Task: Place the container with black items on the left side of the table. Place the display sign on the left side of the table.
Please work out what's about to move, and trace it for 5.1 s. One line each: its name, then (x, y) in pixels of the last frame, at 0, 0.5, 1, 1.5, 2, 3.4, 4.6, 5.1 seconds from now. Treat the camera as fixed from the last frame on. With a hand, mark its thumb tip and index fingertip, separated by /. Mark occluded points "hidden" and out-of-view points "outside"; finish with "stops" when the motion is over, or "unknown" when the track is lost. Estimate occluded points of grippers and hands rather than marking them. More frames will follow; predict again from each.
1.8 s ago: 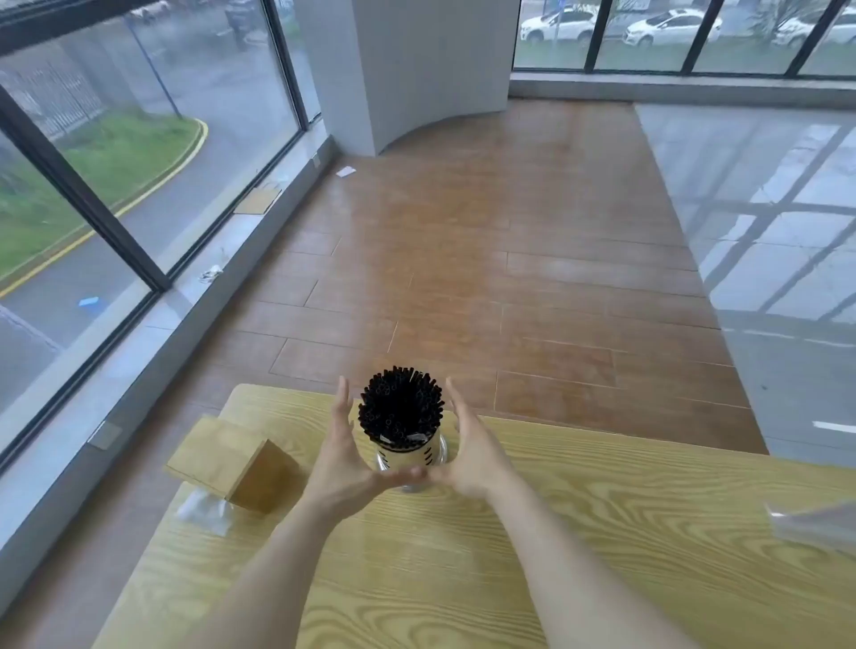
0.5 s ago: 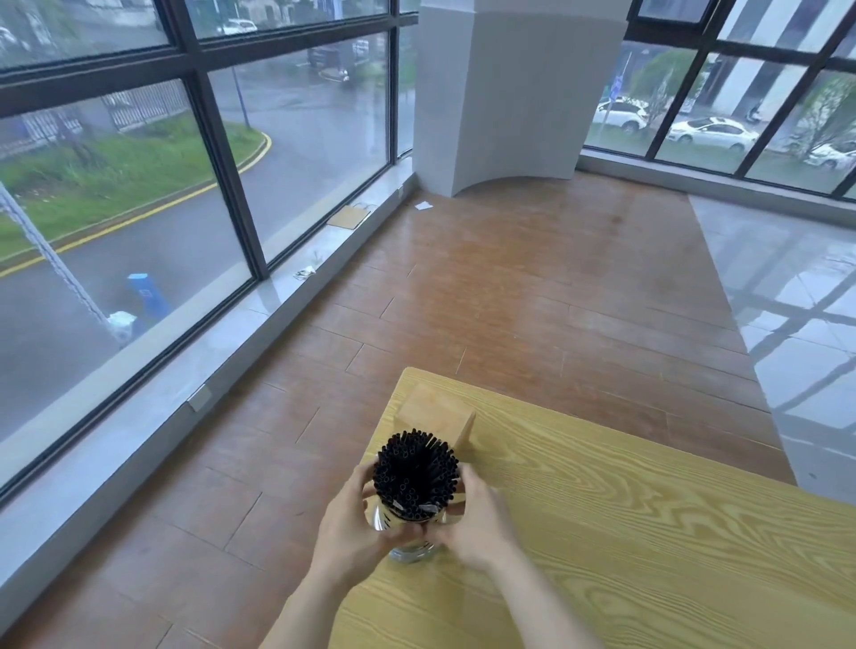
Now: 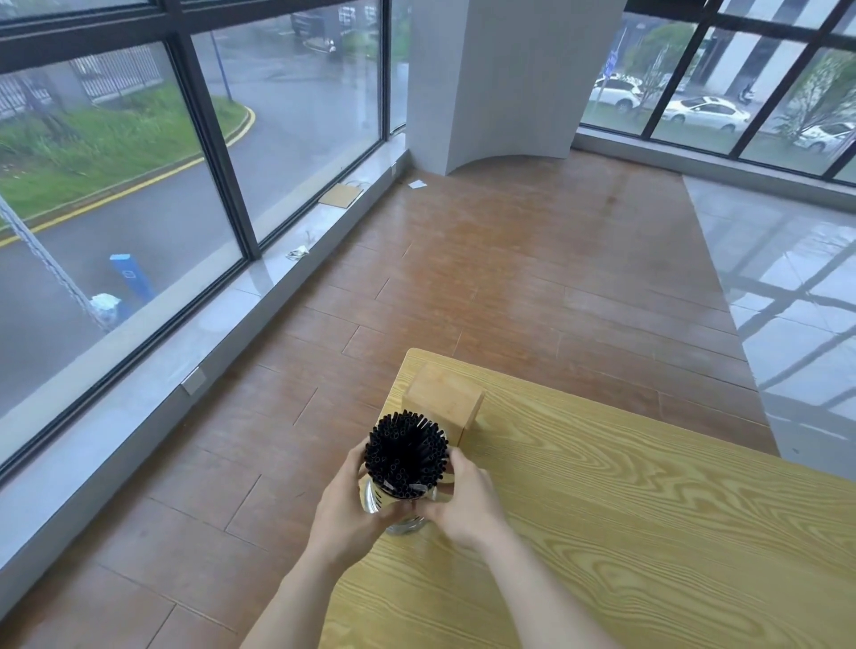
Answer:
white acrylic display sign: outside outside outside outside outside (594, 490) (365, 540) (355, 541)
left hand: (422, 507)/(383, 433) (437, 567)/(388, 519) (718, 575)/(674, 482) outside outside (651, 582)/(568, 521) outside/(258, 628) outside/(491, 613)
right hand: (406, 505)/(433, 451) (477, 523)/(507, 463) (734, 579)/(758, 516) outside outside (678, 532)/(685, 507) (440, 588)/(474, 515) (603, 642)/(621, 567)

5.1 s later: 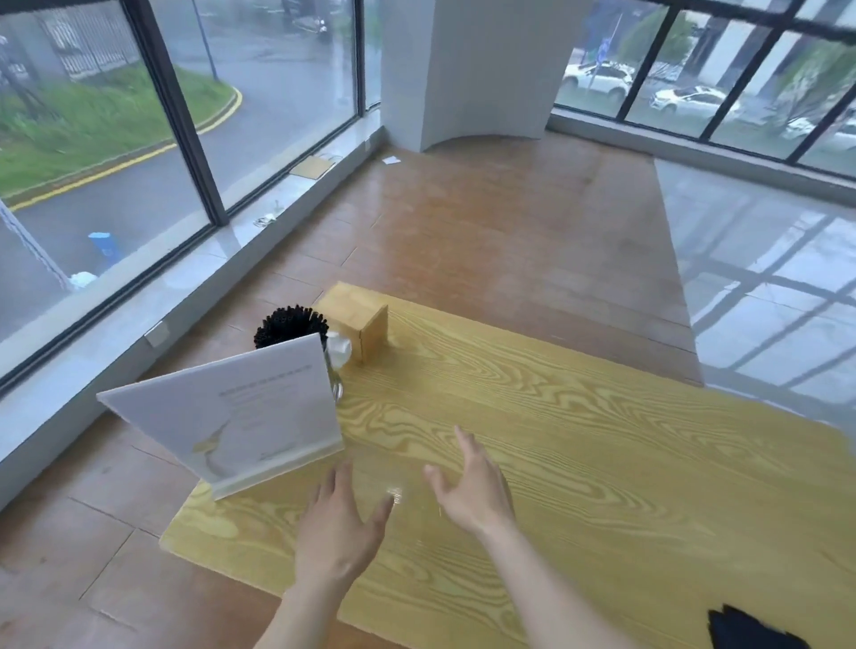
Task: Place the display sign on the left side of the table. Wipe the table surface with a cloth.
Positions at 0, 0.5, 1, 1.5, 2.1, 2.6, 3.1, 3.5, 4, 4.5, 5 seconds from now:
dark folded cloth: (753, 632) (753, 632) outside outside (590, 576) (525, 582) (544, 542) (541, 497) (454, 481) (461, 501) (564, 511)
left hand: (390, 488)/(345, 447) (629, 542)/(591, 468) (730, 641)/(695, 553) (695, 640)/(670, 565) (483, 554)/(445, 506) (442, 549)/(397, 506) (439, 513)/(390, 475) (433, 508)/(387, 473) (424, 502)/(384, 472) stops
right hand: (428, 463)/(460, 420) (665, 534)/(697, 501) (748, 645)/(779, 625) outside/(756, 621) (569, 553)/(573, 519) (495, 584)/(499, 538) (512, 525)/(524, 490) (515, 469)/(516, 448) (434, 468)/(425, 446) (430, 511)/(424, 477) (529, 485)/(537, 458)

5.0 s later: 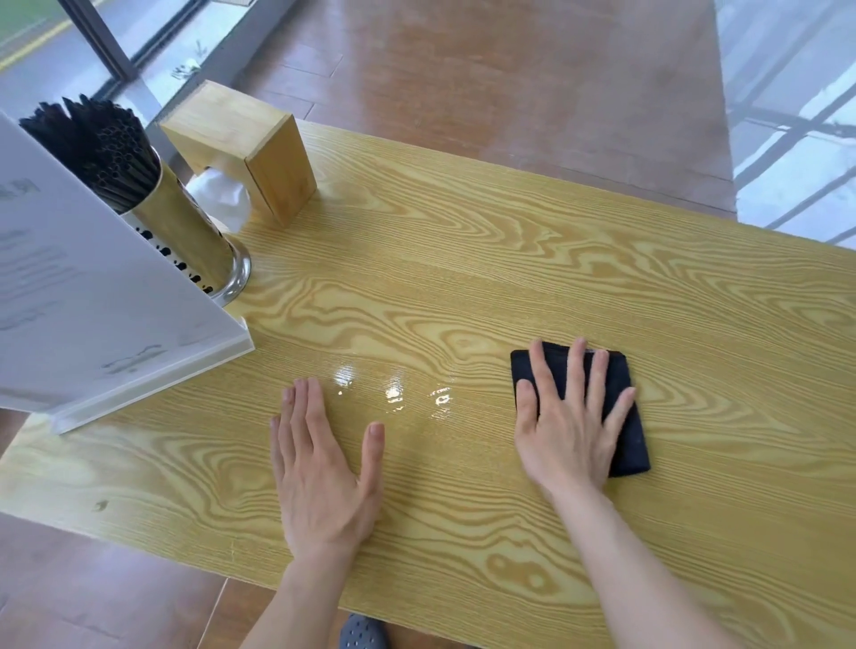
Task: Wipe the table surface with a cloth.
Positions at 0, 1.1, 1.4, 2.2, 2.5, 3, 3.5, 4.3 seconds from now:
dark folded cloth: (579, 409) (481, 384) (567, 387) (322, 388) (337, 452) (465, 407) (290, 418) (488, 485)
left hand: (371, 420)/(308, 379) (295, 424)/(255, 383) (295, 423)/(255, 384) (287, 424)/(238, 380) (289, 444)/(250, 395) (293, 450)/(257, 401) (208, 460)/(194, 408) (409, 477)/(388, 412)
right hand: (531, 383)/(544, 344) (430, 386)/(431, 339) (521, 362)/(539, 323) (263, 429)/(255, 368) (268, 522)/(249, 445) (412, 391)/(426, 345) (225, 460)/(220, 394) (430, 485)/(437, 428)

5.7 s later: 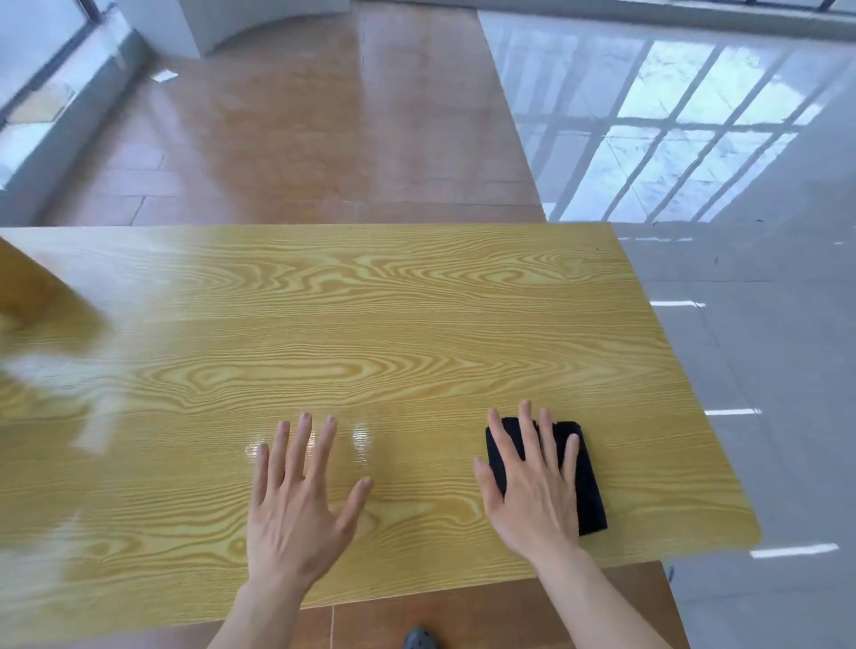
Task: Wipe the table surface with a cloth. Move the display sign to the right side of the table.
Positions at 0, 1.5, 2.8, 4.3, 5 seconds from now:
white acrylic display sign: outside outside outside (552, 226) (554, 232)
left hand: (367, 480)/(328, 418) outside outside (523, 168)/(510, 193) (533, 181)/(508, 189)
right hand: (481, 458)/(497, 412) outside outside (633, 197)/(639, 191) (634, 196)/(657, 191)

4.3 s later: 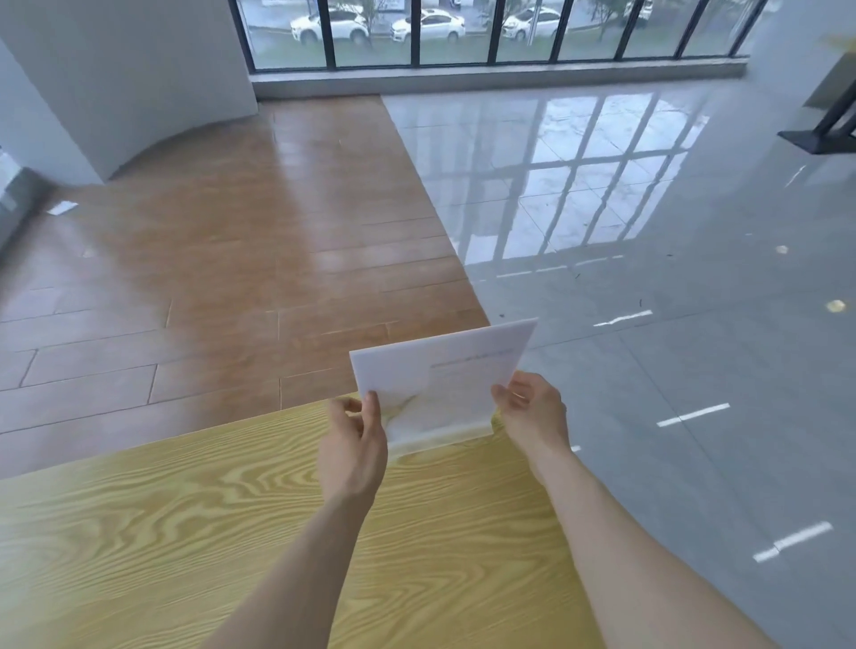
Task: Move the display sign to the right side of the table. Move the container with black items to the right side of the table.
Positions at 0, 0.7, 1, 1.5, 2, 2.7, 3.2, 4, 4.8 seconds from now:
white acrylic display sign: (441, 385) (450, 378) (455, 376) (468, 400) stops
left hand: (366, 393)/(363, 411) (383, 400)/(364, 398) (348, 437)/(319, 415) (4, 604)/(15, 562) outside outside outside outside outside
right hand: (497, 390)/(503, 380) (499, 387)/(526, 365) (460, 430)/(489, 407) (147, 548)/(202, 495) outside outside outside outside outside

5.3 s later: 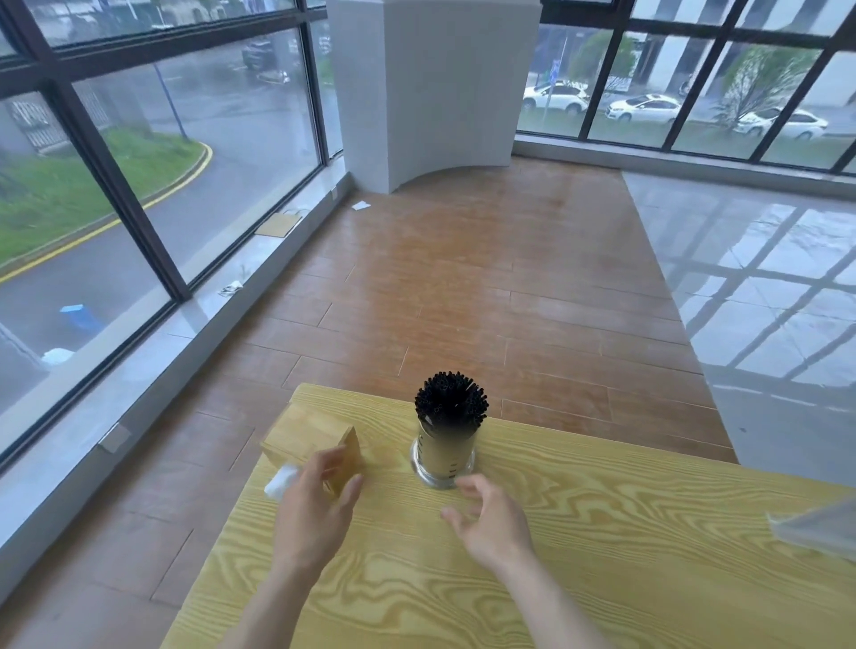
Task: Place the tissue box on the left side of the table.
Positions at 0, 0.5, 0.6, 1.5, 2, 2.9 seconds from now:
wooden tissue box: (312, 451) (312, 451) (312, 451) (309, 430) (317, 414) (327, 406)
left hand: (359, 479)/(347, 451) (268, 451)/(259, 418) (270, 452)/(261, 413) (279, 429)/(282, 406) (286, 406)/(290, 387) (293, 408)/(297, 388)
right hand: (439, 512)/(452, 480) (329, 489)/(354, 463) (321, 485)/(354, 455) (318, 449)/(352, 422) (336, 417)/(353, 409) (346, 423)/(363, 397)

